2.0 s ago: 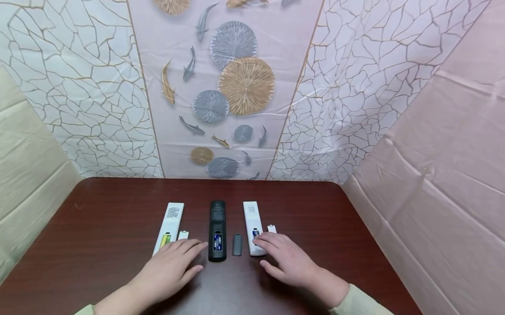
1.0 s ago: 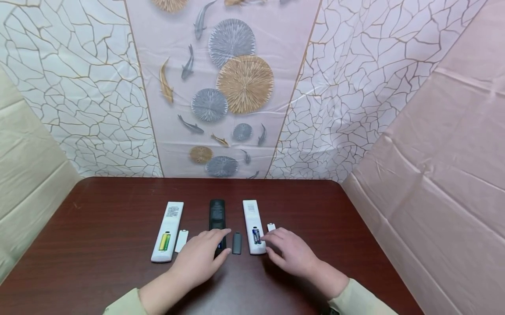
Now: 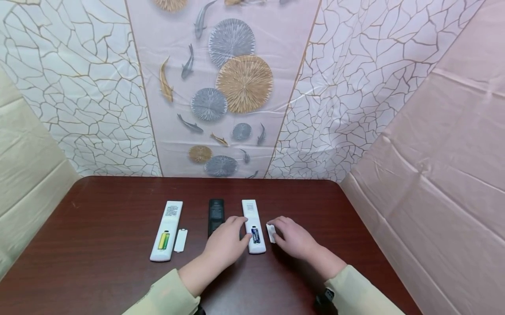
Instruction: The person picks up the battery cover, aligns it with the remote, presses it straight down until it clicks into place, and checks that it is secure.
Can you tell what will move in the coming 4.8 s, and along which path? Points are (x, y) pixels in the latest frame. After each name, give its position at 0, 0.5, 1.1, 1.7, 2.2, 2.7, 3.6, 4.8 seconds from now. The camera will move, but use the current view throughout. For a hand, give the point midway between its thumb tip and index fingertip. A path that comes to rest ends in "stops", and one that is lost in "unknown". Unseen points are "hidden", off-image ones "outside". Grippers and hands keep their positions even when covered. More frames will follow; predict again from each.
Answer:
left hand: (254, 226) (260, 223) (265, 225) (264, 215) (264, 216) (260, 206) (257, 205) (253, 200)
right hand: (276, 229) (277, 224) (276, 223) (275, 224) (274, 226) (276, 227) (278, 222) (277, 219)

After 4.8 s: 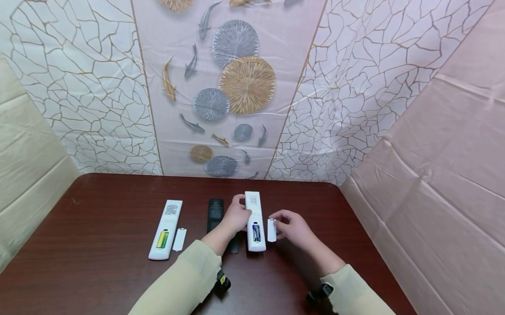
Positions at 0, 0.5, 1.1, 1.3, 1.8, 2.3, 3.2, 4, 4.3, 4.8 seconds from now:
white battery cover: (271, 230) (263, 231) (259, 231) stops
right hand: (276, 220) (268, 220) (265, 220) (265, 221) (265, 222) (265, 223) (265, 222) (266, 221) (268, 214) (267, 213)

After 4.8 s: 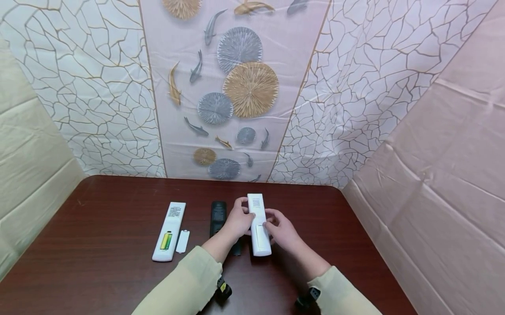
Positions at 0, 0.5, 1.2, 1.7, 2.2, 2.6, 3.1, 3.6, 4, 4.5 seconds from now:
left hand: (257, 204) (257, 203) (258, 204) (258, 204) (262, 205) (264, 209) (263, 210) (262, 212) (262, 213) (261, 216)
right hand: (269, 215) (269, 215) (269, 216) (269, 216) (274, 220) (278, 224) (281, 226) (283, 227) stops

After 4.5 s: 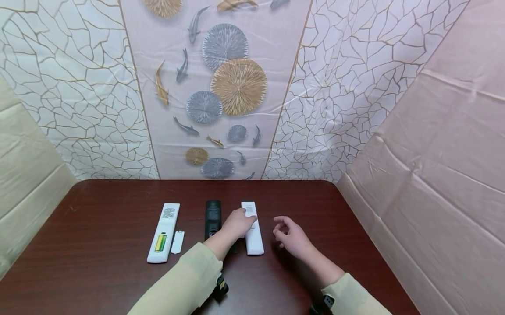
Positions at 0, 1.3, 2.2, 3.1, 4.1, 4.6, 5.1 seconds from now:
left hand: (255, 213) (220, 223) (208, 226) (221, 219) (224, 216) (225, 214) (217, 207)
right hand: (278, 224) (260, 226) (252, 229) (237, 236) stops

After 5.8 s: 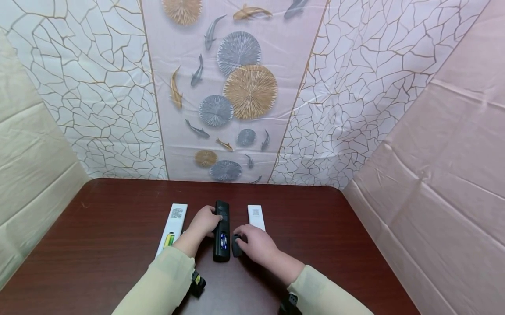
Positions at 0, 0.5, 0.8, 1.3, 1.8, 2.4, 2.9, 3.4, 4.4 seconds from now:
black battery cover: (237, 245) (236, 244) (237, 242) (239, 240) (240, 239) (239, 229) (229, 232) (227, 236) (226, 236)
left hand: (224, 212) (224, 211) (223, 210) (225, 202) stops
right hand: (240, 236) (242, 233) (243, 231) (245, 229) (247, 227) (246, 217) (236, 220) (235, 223) (233, 224)

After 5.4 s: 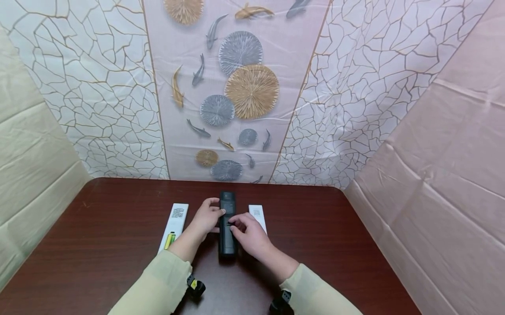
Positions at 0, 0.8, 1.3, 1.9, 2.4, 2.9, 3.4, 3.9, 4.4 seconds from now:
right hand: (235, 223) (238, 213) (237, 214) (238, 217) (245, 227) (249, 235) (251, 236) stops

